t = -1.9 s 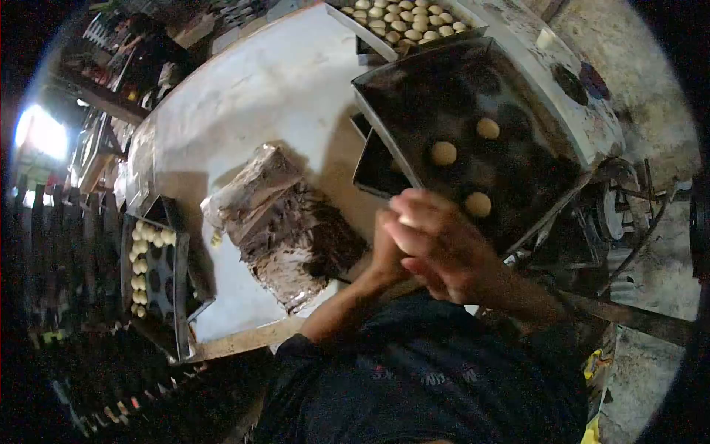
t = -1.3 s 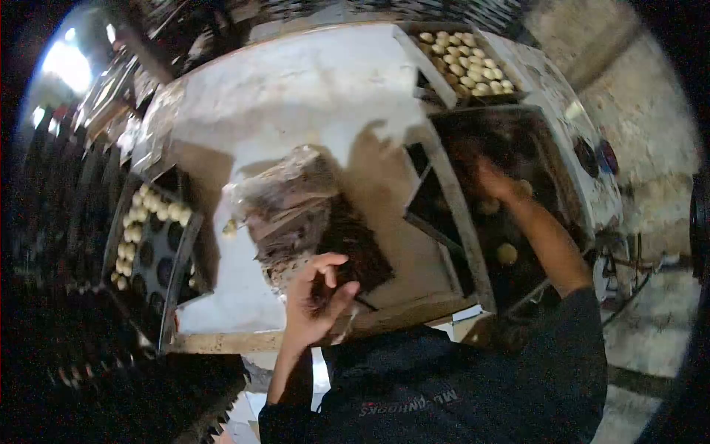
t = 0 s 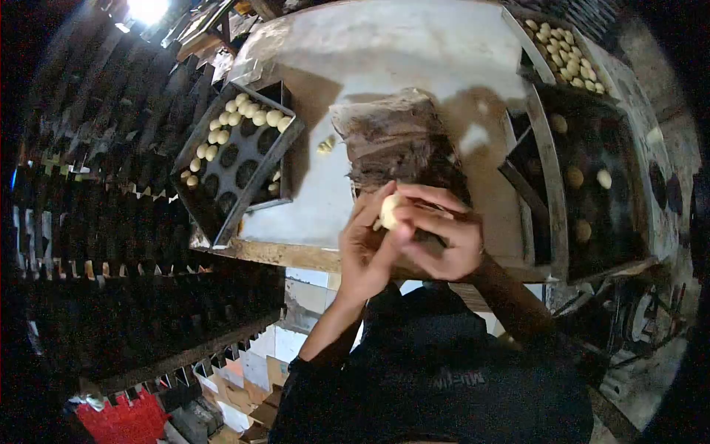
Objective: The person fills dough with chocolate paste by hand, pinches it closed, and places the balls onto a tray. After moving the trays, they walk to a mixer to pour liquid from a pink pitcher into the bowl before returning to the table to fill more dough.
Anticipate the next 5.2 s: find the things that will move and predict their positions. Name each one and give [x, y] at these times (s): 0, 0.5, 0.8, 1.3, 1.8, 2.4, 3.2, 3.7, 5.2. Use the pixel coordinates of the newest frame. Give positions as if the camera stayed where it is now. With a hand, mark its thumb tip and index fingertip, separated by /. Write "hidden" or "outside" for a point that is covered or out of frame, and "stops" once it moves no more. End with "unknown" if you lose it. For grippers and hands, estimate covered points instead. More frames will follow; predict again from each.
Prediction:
pale dough ball: [392, 211] [341, 280] [355, 308] [327, 261] [351, 215] [380, 208] [281, 356] [311, 362] hidden
chocolate-coated spoon: [439, 240] [439, 240] [439, 240] [423, 211] [421, 166] [435, 215] [442, 239] stops
left hand: [410, 229]/[386, 183] [338, 309]/[347, 292] [327, 314]/[341, 312] [309, 262]/[323, 251] [342, 206]/[350, 196] [358, 204]/[371, 201] [254, 401]/[251, 374] [266, 395]/[303, 369] [500, 232]/[490, 218]
right hand: [408, 239]/[405, 204] [336, 288]/[333, 278] [335, 309]/[337, 297] [430, 220]/[427, 214] [441, 172]/[435, 163] [441, 229]/[436, 210] [262, 388]/[256, 364] [301, 394]/[294, 394] [601, 245]/[608, 216]

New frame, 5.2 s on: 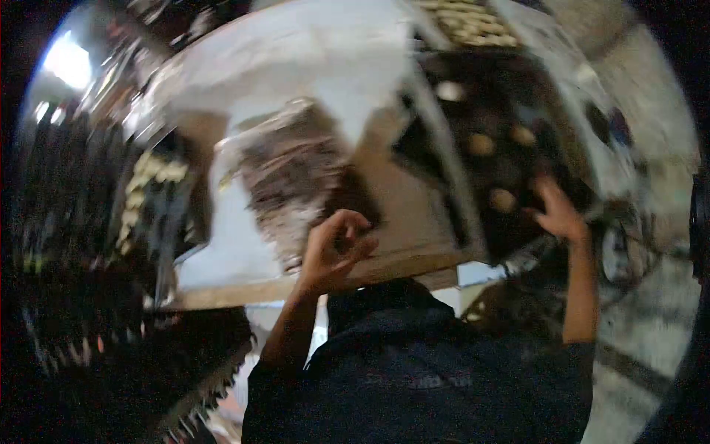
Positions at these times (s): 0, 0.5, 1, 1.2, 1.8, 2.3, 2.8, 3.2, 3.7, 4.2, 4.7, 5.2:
pale dough ball: hidden [134, 214] [155, 213] [326, 250] [260, 370] [279, 356] [236, 285] [242, 243] [269, 238] [217, 318] [200, 417] [226, 414]
chocolate-coated spoon: [348, 247] [348, 247] [348, 247] [348, 247] [348, 247] [348, 247] [324, 201] [311, 186] [323, 223] [350, 248] stops
left hand: [379, 241]/[366, 227] [133, 209]/[133, 216] [163, 218]/[139, 210] [336, 285]/[281, 223] [265, 381]/[264, 352] [259, 352]/[276, 345] [219, 289]/[233, 272] [224, 246]/[235, 229] [246, 237]/[266, 228] [198, 326]/[209, 304] [205, 432]/[192, 400] [248, 421]/[209, 396]
right hand: [531, 209]/[534, 175] [421, 204]/[427, 192] [340, 232]/[342, 219] [327, 268]/[318, 234] [257, 364]/[258, 357] [295, 304]/[296, 294] [330, 213]/[324, 202] [327, 186]/[322, 180] [338, 237]/[322, 219] [239, 324]/[244, 317] [207, 419]/[197, 410] [242, 423]/[225, 418]

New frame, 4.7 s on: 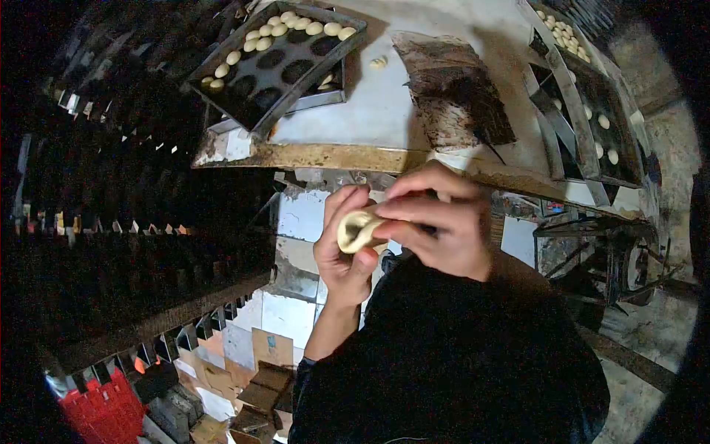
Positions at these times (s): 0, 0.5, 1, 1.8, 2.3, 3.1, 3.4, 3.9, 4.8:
pale dough ball: [358, 230] [464, 196] [618, 125] [632, 142] [625, 136] [617, 129] stops
pale dough ball: [314, 28] [314, 28] hidden hidden hidden [339, 0] [546, 84] [589, 120] [455, 150]
left hand: [370, 256]/[356, 194] [498, 207]/[461, 150] [631, 144]/[608, 104] [624, 161]/[621, 146] [540, 113]/[538, 97] [345, 6]/[333, 4] [544, 94]/[528, 51] [591, 130]/[566, 92] [447, 152]/[449, 145]
right hand: [382, 229]/[386, 195] [474, 222]/[491, 180] [618, 147]/[628, 134] [638, 138]/[632, 135] [623, 118]/[628, 109] [593, 101]/[591, 101] [542, 96]/[535, 83] [579, 119]/[574, 112] [495, 149]/[497, 140]

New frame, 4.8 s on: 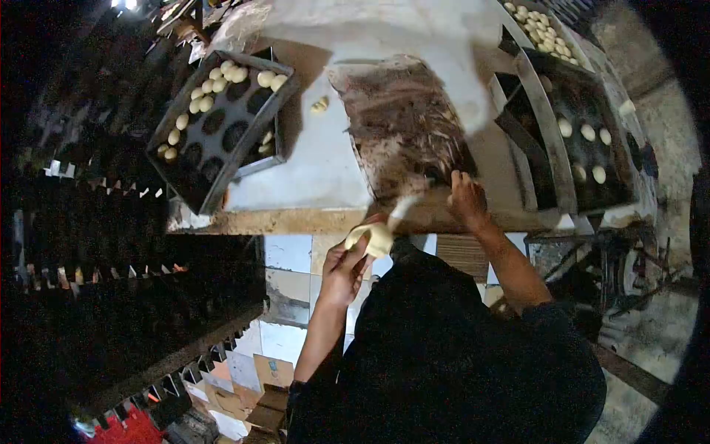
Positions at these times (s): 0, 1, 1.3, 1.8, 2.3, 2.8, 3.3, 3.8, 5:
pale dough ball: [371, 239] [398, 152] [377, 166] [337, 244] [335, 344] [475, 279] [580, 212] [590, 208] [615, 174]
chocolate-coated spoon: [448, 181] [417, 145] [440, 174] [447, 192] stops
left hand: [363, 240]/[371, 225] [387, 134]/[398, 135] [368, 157]/[375, 151] [356, 274]/[328, 240] [330, 397]/[327, 369] [499, 304]/[520, 269] [638, 222]/[640, 170] [618, 209]/[613, 198] [212, 94]/[204, 104]
right hand: [451, 190]/[454, 180] [433, 155]/[421, 135] [444, 179]/[440, 165] [346, 277]/[351, 253] [340, 382]/[337, 358] [532, 286]/[546, 256] [627, 213]/[626, 189] [630, 194]/[632, 181] [624, 159]/[625, 155]

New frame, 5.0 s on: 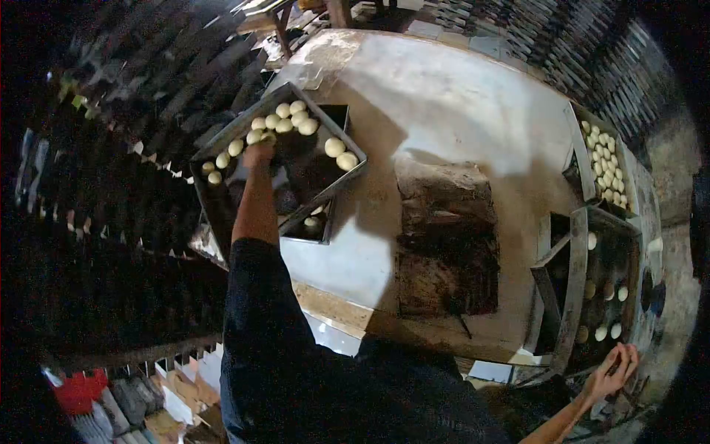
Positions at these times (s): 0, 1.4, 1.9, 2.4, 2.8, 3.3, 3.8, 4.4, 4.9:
pale dough ball: [267, 138] [373, 384] [387, 352] [412, 294] [435, 279] [419, 311] [326, 393] [384, 434] [583, 381]
chocolate-coated spoon: [463, 322] [463, 322] [471, 312] [458, 240] [452, 276] [461, 299] [467, 319] stops
left hand: [274, 133]/[264, 137] [371, 381]/[380, 375] [383, 353]/[394, 344] [409, 296]/[408, 278] [424, 277]/[431, 269] [403, 306]/[416, 291] [347, 414]/[317, 380] [403, 423]/[399, 422] [583, 398]/[587, 382]
right hand: [619, 351]/[622, 346] [394, 374]/[385, 359] [467, 325]/[474, 313] [472, 252]/[474, 238] [467, 290]/[464, 271] [450, 321]/[453, 309] [331, 409]/[335, 405] outside/[398, 440] [581, 390]/[592, 381]

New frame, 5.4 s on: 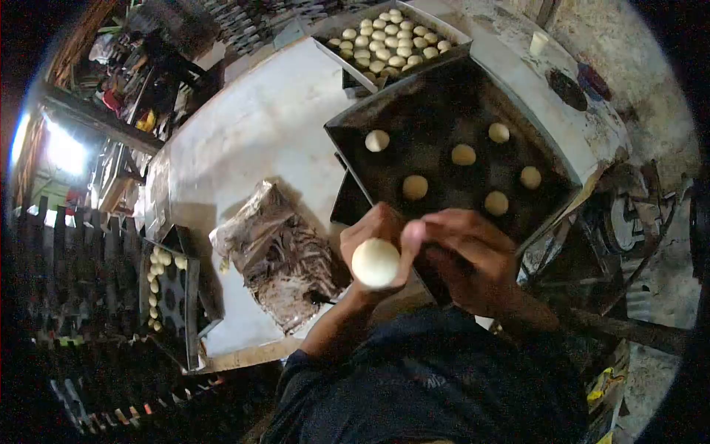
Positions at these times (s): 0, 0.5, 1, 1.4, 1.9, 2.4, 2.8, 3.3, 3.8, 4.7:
pale dough ball: [376, 263] [423, 108] [423, 117] stops
pale dough ball: [166, 259] [166, 259] [166, 259] [169, 254] [241, 317] [250, 385] [244, 412] [246, 382] [224, 334] [230, 359]
chocolate-coated spoon: [326, 301] [326, 301] [326, 301] [326, 301] [326, 301] [326, 301] [326, 301] [324, 298] [263, 271] [276, 348]
left hand: [430, 229]/[406, 235] [385, 238]/[371, 204] [218, 315]/[214, 310] [169, 249]/[170, 255] [256, 326]/[220, 295] [264, 383]/[248, 363] [248, 409]/[255, 402] [243, 382]/[251, 372] [223, 336]/[226, 320] [225, 359]/[230, 339]
right hand: [430, 261]/[425, 233] [413, 113]/[414, 100] [359, 151]/[357, 122] [272, 296]/[271, 286] [258, 313]/[251, 299] [252, 377]/[245, 367] [241, 399]/[240, 389] [328, 299]/[328, 292] [284, 267]/[285, 264] [242, 363]/[243, 349]

